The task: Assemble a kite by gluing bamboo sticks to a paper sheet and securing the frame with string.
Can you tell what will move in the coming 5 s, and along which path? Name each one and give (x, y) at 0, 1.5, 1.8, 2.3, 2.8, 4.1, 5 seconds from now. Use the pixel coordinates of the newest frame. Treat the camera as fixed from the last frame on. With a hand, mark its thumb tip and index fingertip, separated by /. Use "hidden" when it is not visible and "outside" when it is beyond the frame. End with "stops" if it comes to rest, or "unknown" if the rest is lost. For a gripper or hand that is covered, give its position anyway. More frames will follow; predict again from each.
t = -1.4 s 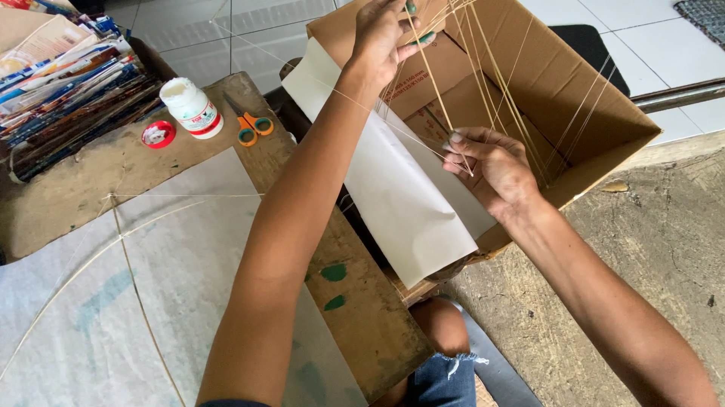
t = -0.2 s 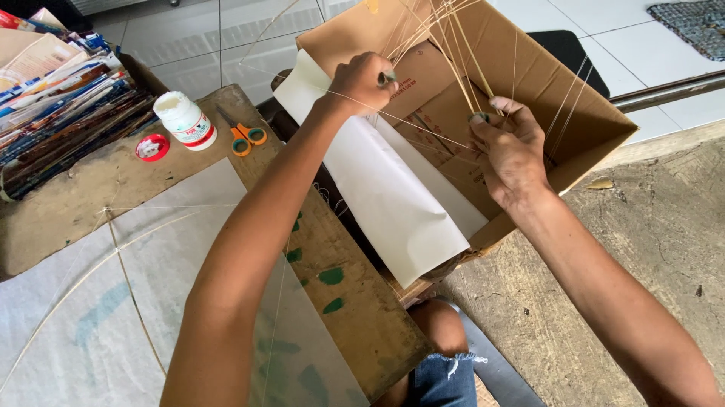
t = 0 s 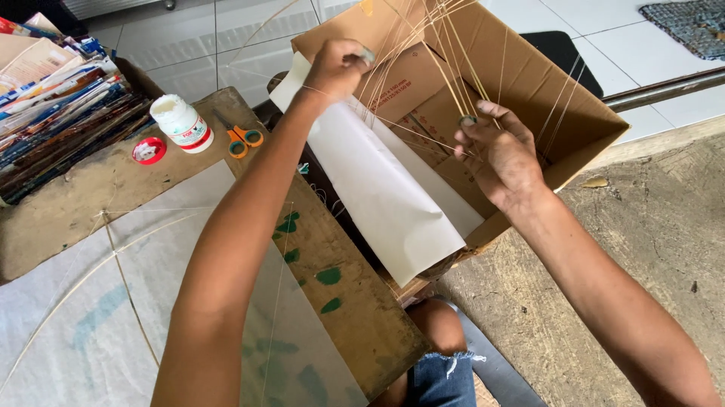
bamboo and string kite frame: (444, 74) (471, 83) (474, 93) (446, 85) hidden hidden hidden
bamboo and string kite frame: (141, 328) (141, 328) (141, 328) (141, 328) (141, 328) (138, 359) (127, 361)
left hand: (365, 67)/(374, 65) (471, 99)/(479, 76) (471, 117)/(485, 96) (405, 106)/(420, 76) (93, 251)/(98, 251) (127, 302)/(119, 274) (94, 289)/(98, 270)
right hand: (468, 125)/(481, 105) (504, 136)/(520, 121) (499, 147)/(531, 125) (433, 132)/(461, 94) (163, 231)/(158, 208) (124, 357)/(118, 340) (107, 361)/(105, 344)

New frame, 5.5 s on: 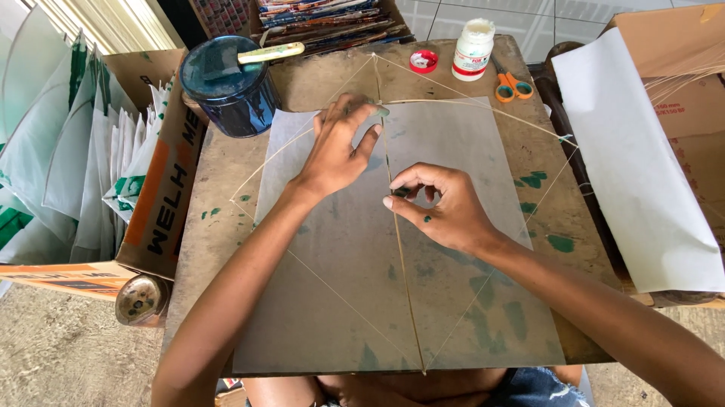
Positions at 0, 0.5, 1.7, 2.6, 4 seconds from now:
bamboo and string kite frame: (392, 198) (393, 199) (392, 184) (388, 174) (382, 157)
left hand: (376, 129)/(381, 116) (389, 132)/(374, 126) (394, 147)/(387, 127) (369, 79)/(376, 88) (367, 55)/(377, 66)
right hand: (388, 201)/(391, 189) (391, 197)/(393, 184) (389, 214)/(395, 184) (386, 198)/(390, 183) (384, 224)/(389, 180)

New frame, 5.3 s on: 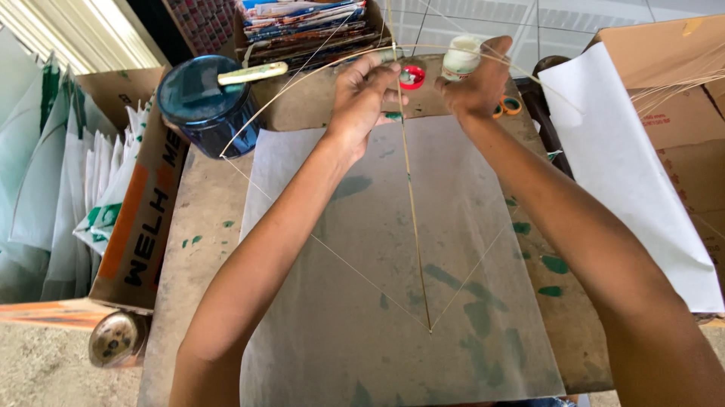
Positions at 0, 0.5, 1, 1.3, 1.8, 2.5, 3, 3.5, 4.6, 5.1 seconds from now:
bamboo and string kite frame: (408, 164) (422, 143) (404, 163) (370, 188) (367, 199) (367, 200) (364, 203) (367, 202) (377, 198) (379, 193)
white glue jar with red label: (460, 62) (460, 66) (430, 135) (404, 165) (416, 172) (428, 170) stops
left hand: (398, 65)/(399, 70) (423, 41)/(422, 44) (397, 46)/(395, 53) (354, 89)/(356, 88) (351, 113)/(348, 116) (352, 118)/(350, 124) (350, 115)/(348, 116) (347, 108)/(349, 116) (277, 51)/(294, 40) (269, 54)/(298, 39)
right hand: (434, 76)/(482, 53) (446, 84)/(486, 58) (417, 151)/(457, 84) (395, 190)/(420, 117) (408, 197)/(428, 124) (413, 196)/(434, 119) (370, 97)/(354, 78) (362, 86)/(351, 64) (380, 80)/(357, 68) (390, 76)/(359, 71)

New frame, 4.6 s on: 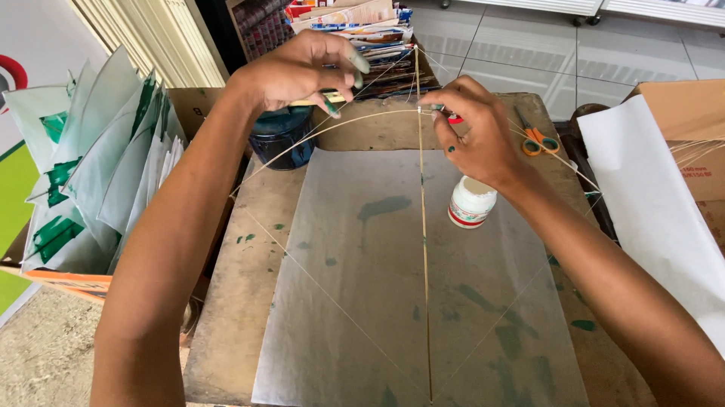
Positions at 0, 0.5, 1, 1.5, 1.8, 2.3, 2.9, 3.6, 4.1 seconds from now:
bamboo and string kite frame: (424, 215) (427, 210) (416, 222) (407, 228) (408, 238) (412, 244) (412, 242) (416, 237) (416, 236)
left hand: (351, 83)/(366, 75) (346, 85)/(370, 75) (404, 134)/(407, 128) (404, 146)/(403, 137) (400, 150)/(396, 149) (408, 160)/(405, 147) stops
right hand: (438, 113)/(419, 102) (447, 110)/(421, 104) (426, 123)/(415, 107) (424, 137)/(418, 121) (467, 147)/(449, 136) (454, 217)/(470, 193) (452, 211)/(465, 187) (449, 213)/(462, 195) (447, 211)/(463, 204)

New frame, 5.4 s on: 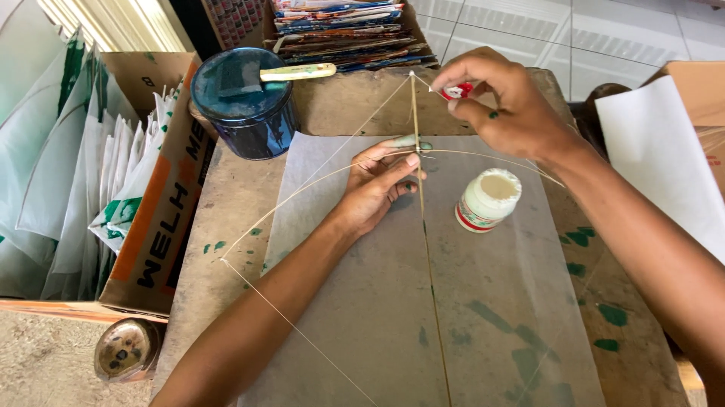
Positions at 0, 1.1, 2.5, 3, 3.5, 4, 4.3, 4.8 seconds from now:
right hand: (455, 105)/(436, 88) (444, 100)/(415, 92) (443, 103)/(414, 93) (451, 104)/(418, 98) (459, 100)/(414, 81) (458, 99)/(417, 77) (458, 105)/(414, 89) (456, 107)/(411, 88)

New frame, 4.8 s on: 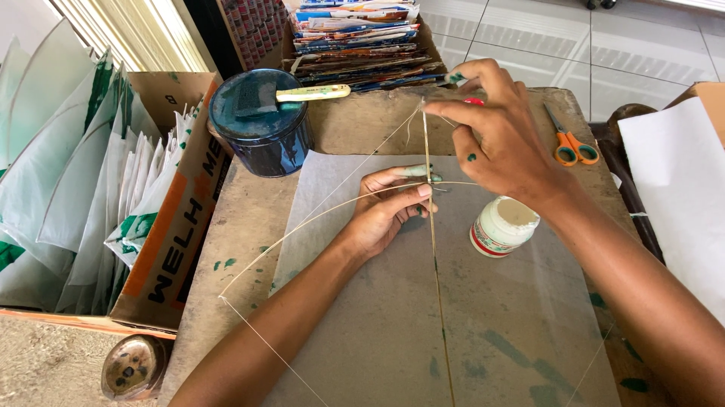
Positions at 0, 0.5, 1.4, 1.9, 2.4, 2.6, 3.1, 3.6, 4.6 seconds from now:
right hand: (471, 130)/(425, 111) (473, 131)/(427, 118) (473, 150)/(425, 150) (479, 156)/(427, 158) (481, 132)/(445, 114) (484, 127)/(450, 99) (476, 124)/(439, 104) (480, 123)/(440, 94) (480, 175)/(429, 162)

